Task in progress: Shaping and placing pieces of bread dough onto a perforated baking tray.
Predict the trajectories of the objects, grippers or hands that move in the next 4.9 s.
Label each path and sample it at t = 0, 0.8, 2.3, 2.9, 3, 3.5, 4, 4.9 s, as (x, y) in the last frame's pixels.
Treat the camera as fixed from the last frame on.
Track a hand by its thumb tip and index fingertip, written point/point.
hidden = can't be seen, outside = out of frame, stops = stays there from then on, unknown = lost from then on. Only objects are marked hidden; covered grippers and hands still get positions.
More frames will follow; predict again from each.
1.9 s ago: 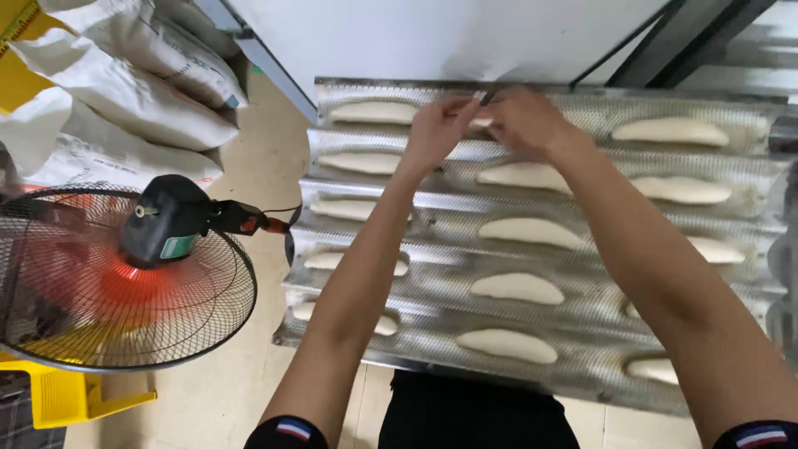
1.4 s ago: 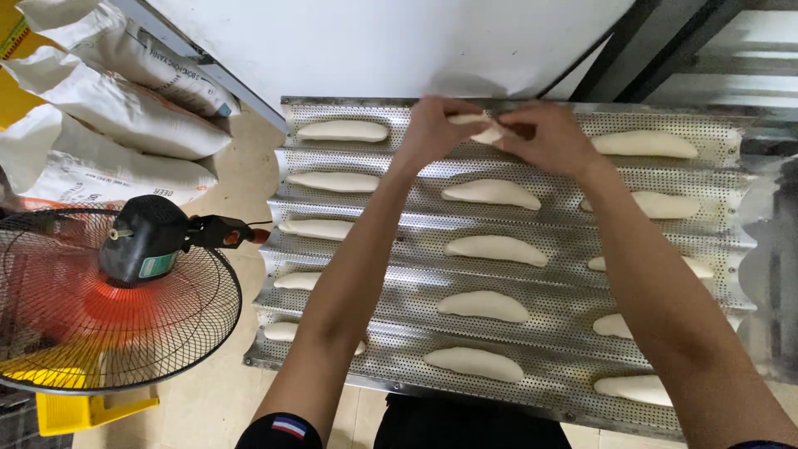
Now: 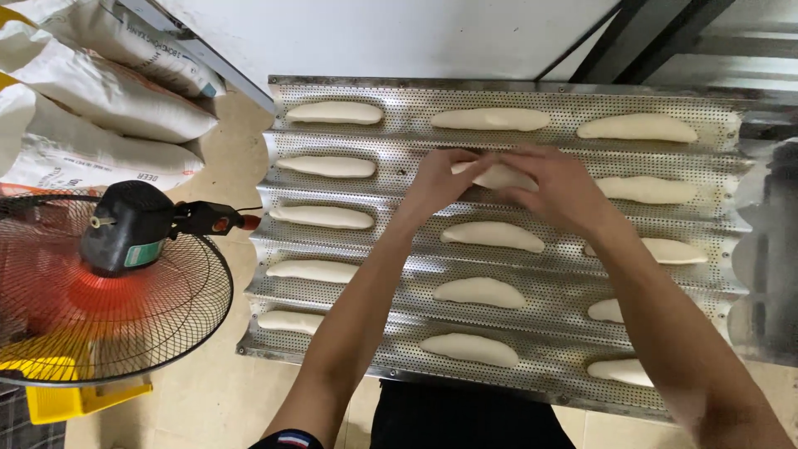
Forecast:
bread dough piece: (496, 176) (491, 173) (491, 153) stops
bread dough piece: (493, 234) (493, 234) (487, 232) (492, 208) stops
bread dough piece: (480, 292) (480, 292) (480, 292) (467, 284) (475, 283) (490, 268) (482, 274) (489, 260)
bread dough piece: (469, 349) (469, 349) (469, 349) (469, 349) (469, 349) (469, 349) (469, 349) (456, 325)
left hand: (484, 153)/(483, 166) (448, 174)/(437, 158) (440, 230)/(429, 217) (457, 271)/(460, 261) (467, 269)/(474, 266) (477, 280)/(481, 250) (430, 275)/(436, 266) (439, 321)/(441, 304)
right hand: (499, 196)/(496, 154) (539, 188)/(539, 167) (524, 258)/(523, 234) (460, 308)/(440, 291) (463, 312)/(447, 294) (514, 299)/(505, 262) (533, 300)/(533, 279) (444, 340)/(440, 320)

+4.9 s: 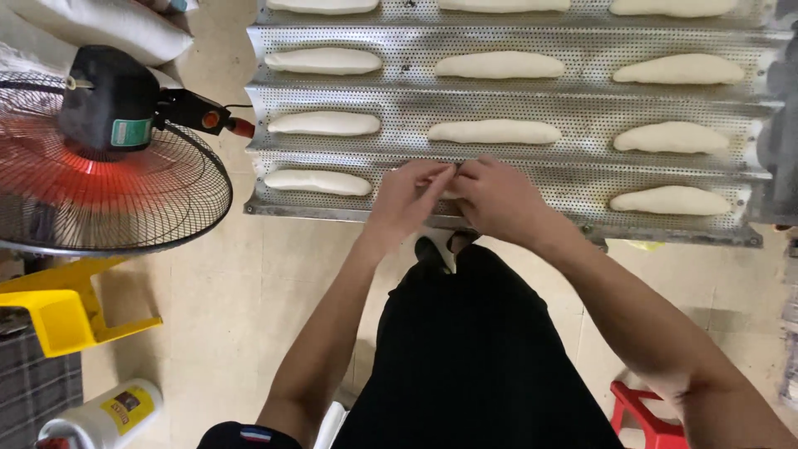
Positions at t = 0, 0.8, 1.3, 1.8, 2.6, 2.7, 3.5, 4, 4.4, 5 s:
bread dough piece: (468, 192) (503, 192) (494, 186) (491, 164) stops
bread dough piece: (673, 6) (673, 6) (673, 6) (673, 6) (673, 6) (673, 6) outside outside outside outside
left hand: (452, 177)/(452, 166) (466, 188)/(467, 177) (444, 193)/(434, 179) (516, 20)/(519, 26) outside outside outside outside outside outside
right hand: (457, 204)/(451, 184) (537, 193)/(535, 177) (552, 194)/(556, 178) outside outside outside outside outside outside outside

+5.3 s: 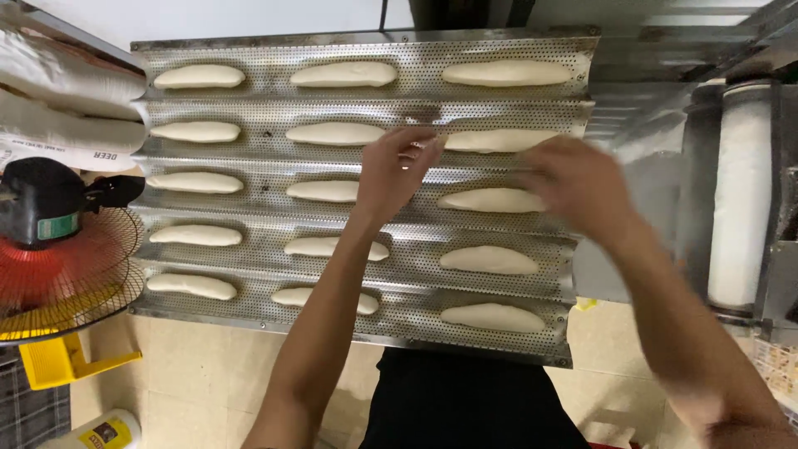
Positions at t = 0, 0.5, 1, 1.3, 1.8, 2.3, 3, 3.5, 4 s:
bread dough piece: (491, 200) (495, 198) (495, 193) (490, 203) (483, 164) stops
bread dough piece: (489, 261) (489, 261) (489, 261) (489, 261) (458, 263) (472, 253) (479, 269) stops
bread dough piece: (493, 317) (493, 317) (493, 317) (493, 317) (493, 317) (493, 317) (493, 317) (468, 308) (485, 296)
left hand: (444, 146)/(438, 135) (486, 187)/(486, 188) (462, 185)/(467, 180) (448, 200)/(430, 199) (441, 258)/(443, 243) (465, 278)/(467, 253) (424, 276)/(425, 264) (454, 316)/(458, 303) (472, 336)/(476, 308)
right hand: (520, 178)/(521, 161) (498, 224)/(492, 184) (526, 207)/(524, 182) (530, 220)/(534, 195) (447, 286)/(436, 267) (498, 291)/(493, 260) (524, 293)/(525, 269) (460, 342)/(450, 322) (510, 357)/(505, 319)

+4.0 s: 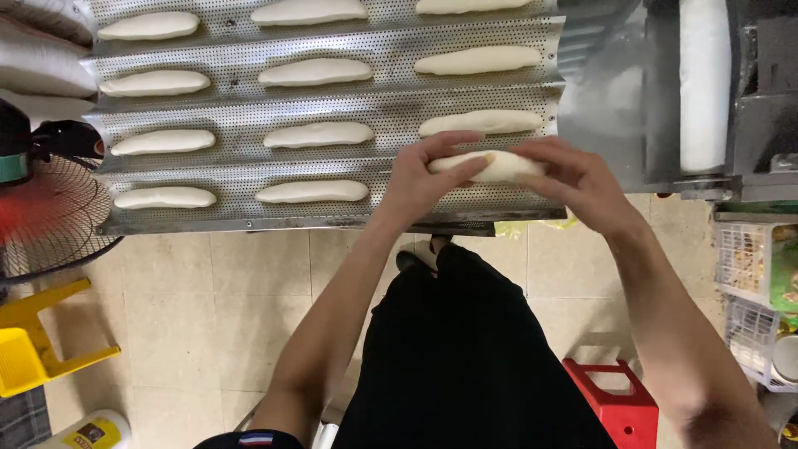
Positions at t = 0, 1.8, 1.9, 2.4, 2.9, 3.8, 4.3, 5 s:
perforated metal baking tray: hidden outside outside outside outside (245, 403) (373, 184) (358, 156)
left hand: (482, 168)/(482, 148) outside outside outside outside outside (198, 346)/(212, 313) (133, 321)/(178, 349)

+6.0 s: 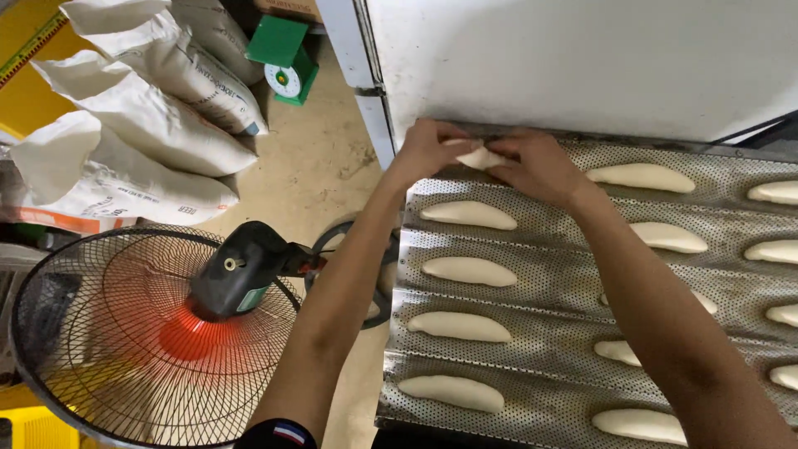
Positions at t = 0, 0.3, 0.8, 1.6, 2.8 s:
left hand: (476, 143)/(469, 136) (473, 134)/(473, 133) (444, 156)/(436, 147) (467, 210)/(459, 194) (453, 248)/(454, 247)
right hand: (491, 170)/(491, 143) (504, 152)/(500, 136) (529, 180)/(530, 157) (475, 229)/(477, 205) (449, 285)/(441, 259)

